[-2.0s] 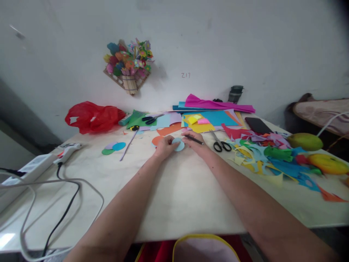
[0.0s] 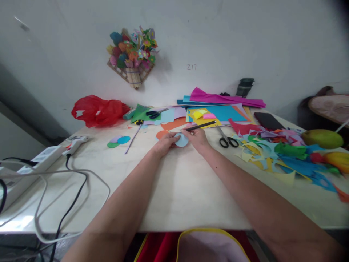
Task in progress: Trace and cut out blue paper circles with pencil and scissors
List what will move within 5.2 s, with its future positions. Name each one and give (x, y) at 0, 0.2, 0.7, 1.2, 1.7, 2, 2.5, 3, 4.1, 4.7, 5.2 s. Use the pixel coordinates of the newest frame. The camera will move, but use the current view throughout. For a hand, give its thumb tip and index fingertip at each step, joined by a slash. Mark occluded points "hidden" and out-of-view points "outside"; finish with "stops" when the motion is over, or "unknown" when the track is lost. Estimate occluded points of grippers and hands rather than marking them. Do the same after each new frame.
black pencil: (200, 126) (200, 126) (201, 123) (205, 123) (203, 125) (202, 126) (201, 127) (201, 127) (200, 128) (200, 128) (204, 133)
left hand: (182, 137)/(184, 136) (182, 137)/(184, 137) (184, 138)/(183, 139) (186, 138)/(181, 141) (183, 142)/(182, 139) (184, 143)/(185, 138) (189, 147)/(190, 140) stops
right hand: (182, 130)/(182, 131) (182, 130)/(182, 131) (184, 129)/(184, 131) (191, 127)/(191, 130) (190, 130)/(191, 133) (191, 134)/(191, 134) (190, 136)/(190, 135) (190, 136)/(190, 135) (190, 136)/(190, 136) (189, 136)/(190, 136) (190, 140)/(191, 138)

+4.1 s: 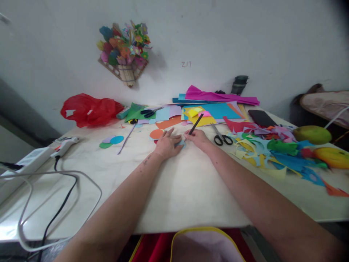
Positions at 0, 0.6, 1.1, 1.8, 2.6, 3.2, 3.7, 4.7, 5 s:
black pencil: (194, 126) (195, 126) (199, 131) (198, 130) (198, 130) (197, 134) (200, 127) (197, 128) (197, 128)
left hand: (183, 146)/(184, 139) (183, 146)/(184, 139) (183, 144)/(182, 139) (182, 146)/(181, 139) (183, 145)/(181, 139) (183, 146)/(174, 139) (184, 146)/(180, 135) unknown
right hand: (184, 135)/(185, 134) (184, 135)/(185, 135) (185, 138)/(186, 137) (185, 138)/(186, 138) (185, 138)/(186, 137) (191, 132)/(188, 131) (186, 133)/(187, 136) (186, 137)/(186, 138) (186, 137)/(186, 138)

